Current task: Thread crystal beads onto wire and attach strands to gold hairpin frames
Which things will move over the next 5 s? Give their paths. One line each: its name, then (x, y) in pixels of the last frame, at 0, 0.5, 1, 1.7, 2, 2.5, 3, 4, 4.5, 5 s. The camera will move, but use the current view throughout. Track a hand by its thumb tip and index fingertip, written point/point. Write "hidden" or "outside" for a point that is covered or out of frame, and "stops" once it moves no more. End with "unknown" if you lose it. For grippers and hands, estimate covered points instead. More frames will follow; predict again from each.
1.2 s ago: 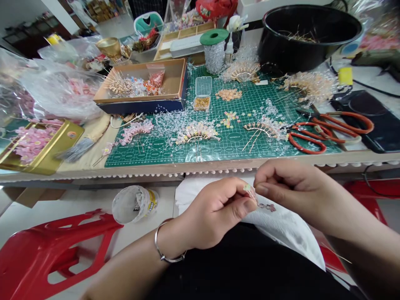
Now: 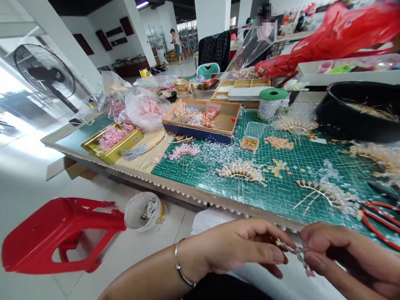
beaded wire strand with yellow flower: (296, 252) (243, 222) (236, 216) (240, 217) (242, 220) (272, 237) (317, 264) (345, 287) (337, 285) (336, 293)
left hand: (297, 263)/(293, 254) (240, 224)/(249, 245) (235, 218)/(244, 235) (241, 224)/(240, 237) (241, 230)/(240, 238) unknown

